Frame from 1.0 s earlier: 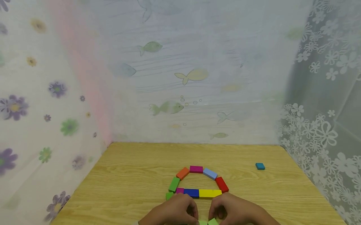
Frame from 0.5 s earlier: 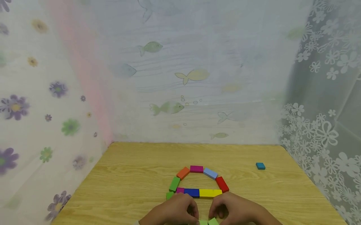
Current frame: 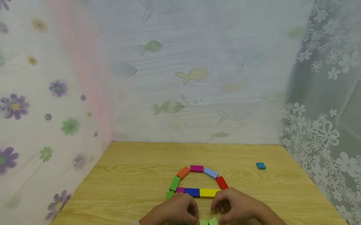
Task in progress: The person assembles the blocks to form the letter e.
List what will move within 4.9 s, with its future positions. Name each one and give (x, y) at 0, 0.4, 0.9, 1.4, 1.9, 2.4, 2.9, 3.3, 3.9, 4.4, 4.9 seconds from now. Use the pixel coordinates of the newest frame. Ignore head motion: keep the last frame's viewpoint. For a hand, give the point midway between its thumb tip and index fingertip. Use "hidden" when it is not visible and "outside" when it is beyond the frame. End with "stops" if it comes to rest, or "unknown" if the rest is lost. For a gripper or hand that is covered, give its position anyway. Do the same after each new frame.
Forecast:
small teal block: (261, 166) (261, 166) (261, 166) (261, 166) (261, 166) (260, 166) (260, 166) (258, 170) (250, 177) (239, 188) (231, 198)
right hand: (213, 215) (219, 202) (239, 175) (257, 161) (260, 163) (259, 164) (259, 166) (257, 170) (249, 180) (239, 190) (232, 198)

